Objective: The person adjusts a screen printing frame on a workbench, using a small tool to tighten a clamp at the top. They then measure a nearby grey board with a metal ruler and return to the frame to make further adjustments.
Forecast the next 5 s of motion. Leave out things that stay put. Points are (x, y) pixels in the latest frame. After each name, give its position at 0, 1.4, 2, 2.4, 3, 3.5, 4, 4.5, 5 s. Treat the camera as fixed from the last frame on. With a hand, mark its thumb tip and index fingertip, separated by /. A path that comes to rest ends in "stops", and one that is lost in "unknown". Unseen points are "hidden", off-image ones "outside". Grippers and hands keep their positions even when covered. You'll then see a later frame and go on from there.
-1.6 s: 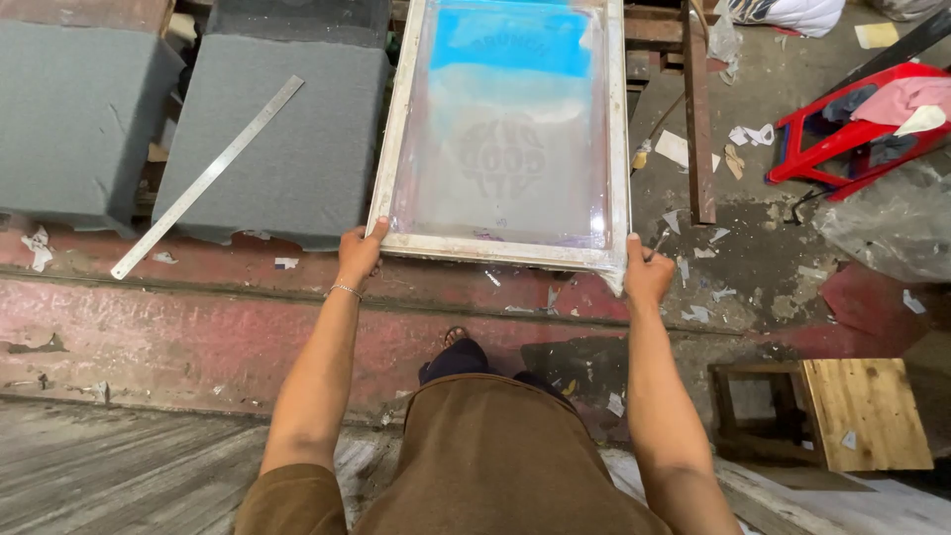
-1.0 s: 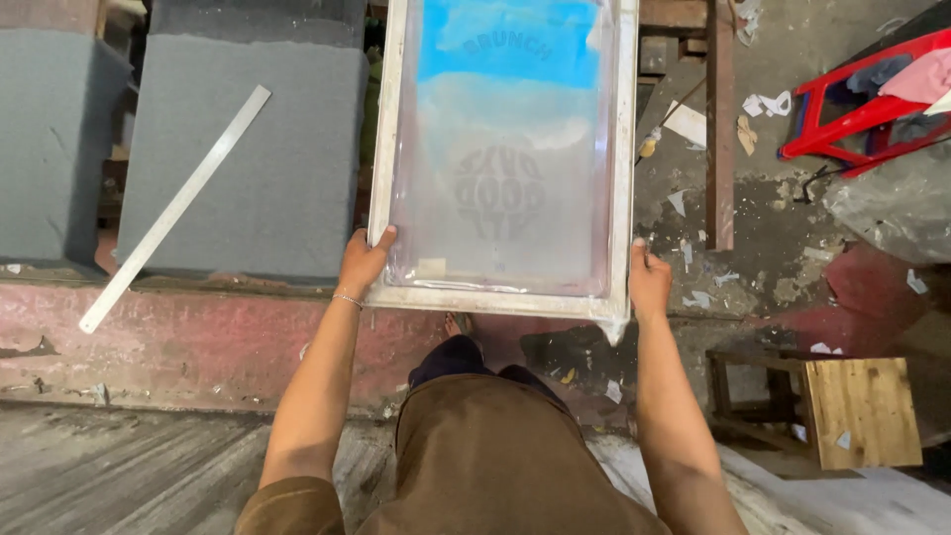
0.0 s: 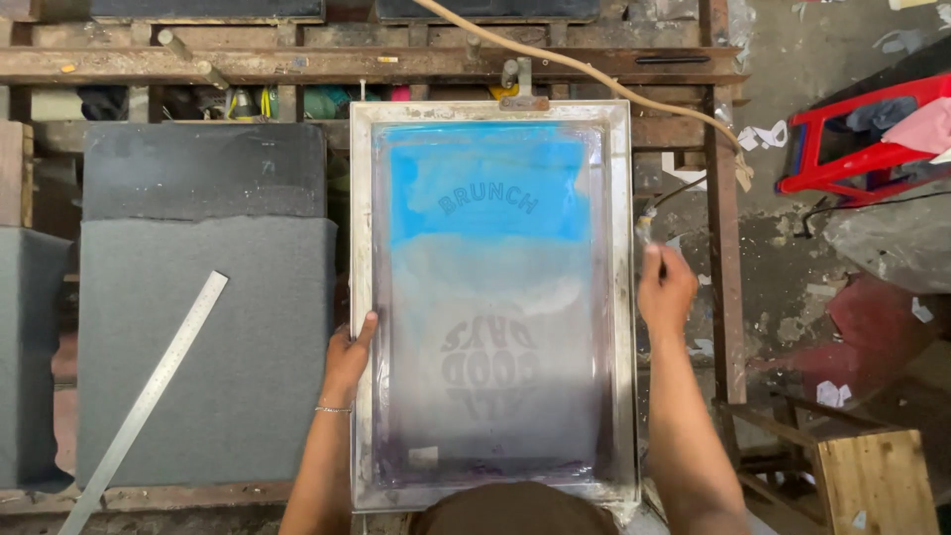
screen printing frame: (493, 297) (492, 281) (492, 283) (488, 289) (490, 262) (482, 303) (476, 317) (469, 311) (469, 311)
small silver wrench: (646, 232) (564, 92) (557, 84) (557, 130) (556, 218) (517, 307) (481, 389) (448, 465) (449, 464)
left hand: (372, 307)/(371, 323) (379, 293)/(348, 282) (522, 107)/(501, 97) (509, 104)/(503, 101) (447, 257)/(455, 261) (413, 440)/(421, 441) (436, 471)/(447, 431) (434, 464)/(450, 420) (445, 463)/(451, 421)
right hand: (656, 247)/(644, 253) (586, 84)/(572, 92) (578, 71)/(564, 82) (568, 106)/(565, 108) (573, 230)/(568, 221) (640, 418)/(642, 401) (608, 390)/(606, 375) (541, 363)/(542, 366) (541, 361)/(541, 366)

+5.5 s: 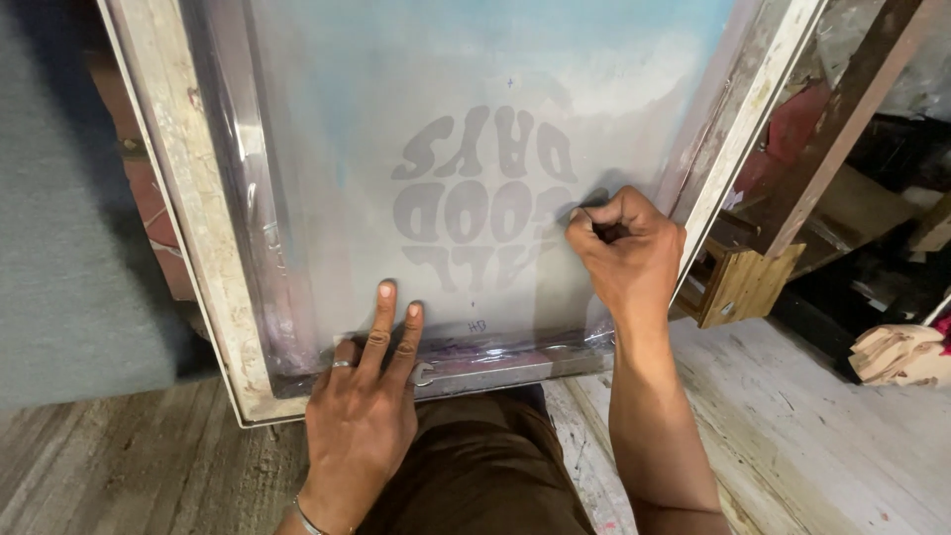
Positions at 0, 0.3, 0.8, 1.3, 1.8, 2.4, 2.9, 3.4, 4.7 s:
screen printing frame: (468, 126) (468, 126) (468, 126) (468, 126) (468, 126) (468, 126) (468, 126) (468, 126) (543, 113)
small silver wrench: (418, 375) (417, 375) (417, 374) (413, 376) (407, 378) (400, 377) (399, 378) (401, 380) (185, 405)
left hand: (396, 364)/(416, 307) (403, 371)/(417, 309) (405, 368)/(416, 310) (400, 363)/(413, 308) (394, 362)/(400, 309) (379, 367)/(398, 307) (394, 359)/(396, 308) (383, 366)/(396, 312) (187, 420)/(232, 411)
right hand: (585, 219)/(593, 236) (582, 221)/(589, 236) (582, 212)/(585, 225) (580, 210)/(584, 226) (409, 216)/(414, 231) (412, 220)/(414, 232) (410, 219)/(408, 234) (413, 218)/(416, 234) (726, 313)/(663, 316)

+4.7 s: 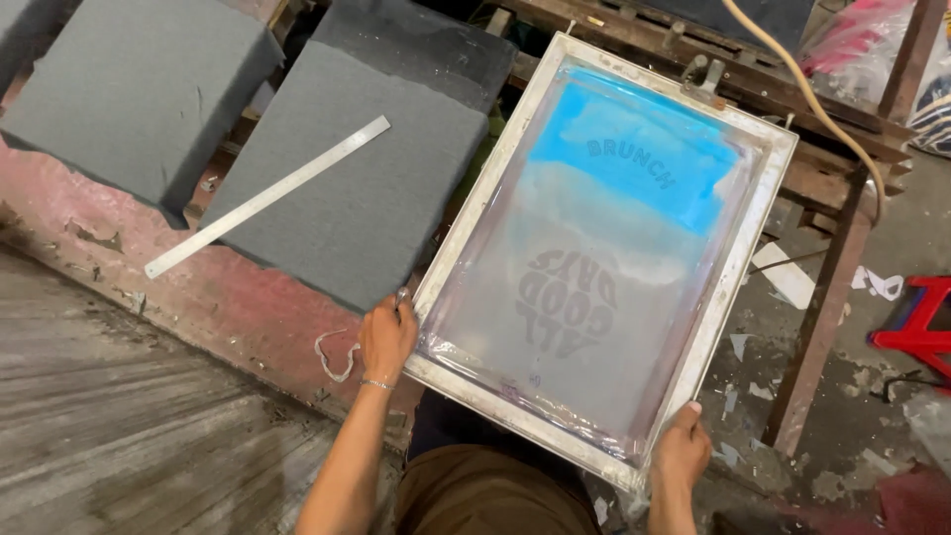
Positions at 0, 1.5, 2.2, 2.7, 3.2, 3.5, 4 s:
screen printing frame: (597, 253) (348, 61) (401, 177) (504, 259) (599, 259) (593, 247) (587, 253)
small silver wrench: (401, 297) hidden hidden (296, 332) (413, 288) (416, 281) (429, 275)
right hand: (699, 404)/(664, 423) (425, 206)/(409, 227) (498, 293)/(480, 310) (638, 432)/(610, 441) (700, 442)/(674, 441) (700, 420)/(675, 423) (692, 412)/(670, 422)

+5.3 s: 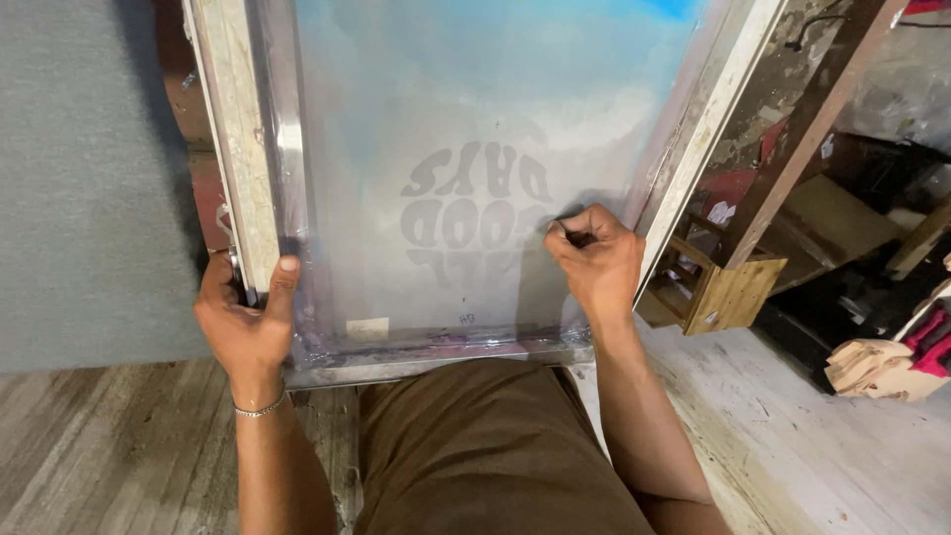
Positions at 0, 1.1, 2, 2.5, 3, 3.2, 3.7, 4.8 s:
screen printing frame: (483, 134) (482, 128) (482, 126) (484, 122) (461, 109) (446, 98) stops
right hand: (557, 229)/(559, 231) (555, 230)/(563, 238) (555, 231)/(564, 238) (476, 241)/(479, 245) (399, 226)/(404, 234) stops

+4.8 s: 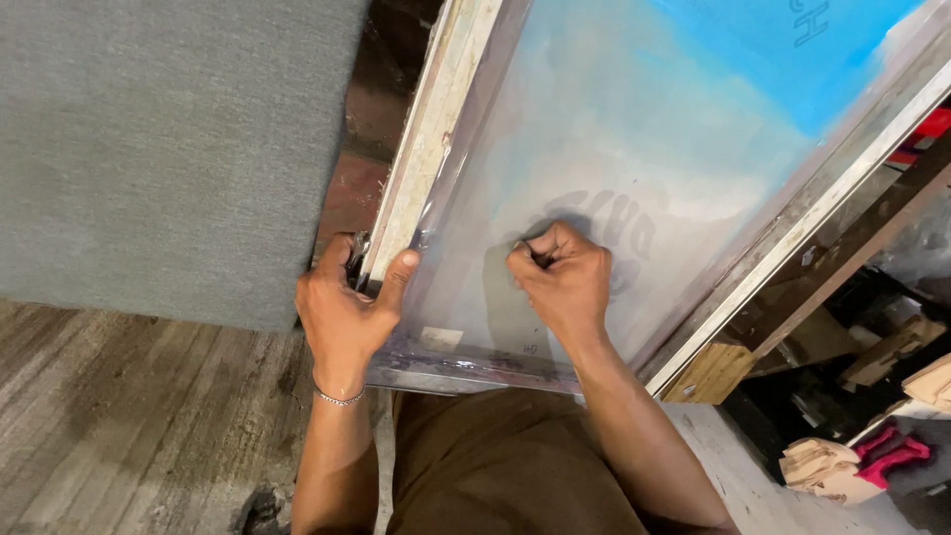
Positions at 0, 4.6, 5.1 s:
screen printing frame: (627, 160) (402, 275) (387, 196)
right hand: (523, 251)/(527, 265) (372, 294)/(397, 248) (380, 291)/(403, 243)

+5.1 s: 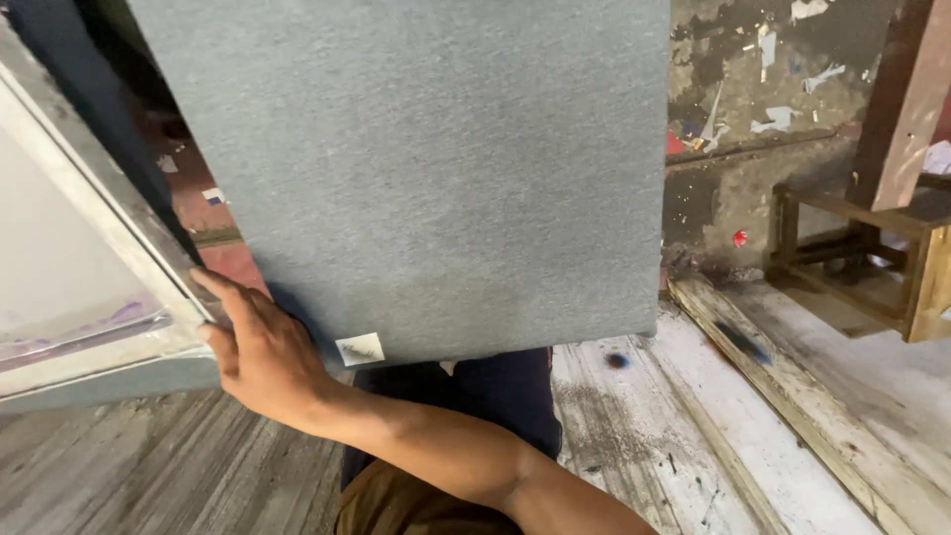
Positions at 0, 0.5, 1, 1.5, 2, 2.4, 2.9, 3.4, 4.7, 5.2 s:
screen printing frame: (67, 238) (262, 286) stops
metal ruler: hidden (230, 214) (787, 173) (745, 192) (733, 182) (723, 179) (717, 176) (768, 152) (787, 144) hidden
small silver wrench: hidden (196, 506) (511, 303) (528, 265) (531, 254) (530, 252) (531, 249) (547, 252) (548, 258) (370, 359)
right hand: (200, 324)/(188, 272) outside/(121, 425) (858, 199)/(863, 169) (802, 176)/(810, 160) (790, 172)/(802, 149) (772, 171)/(785, 147) (767, 163)/(778, 142) (753, 161)/(769, 148) (760, 164)/(770, 151) unknown

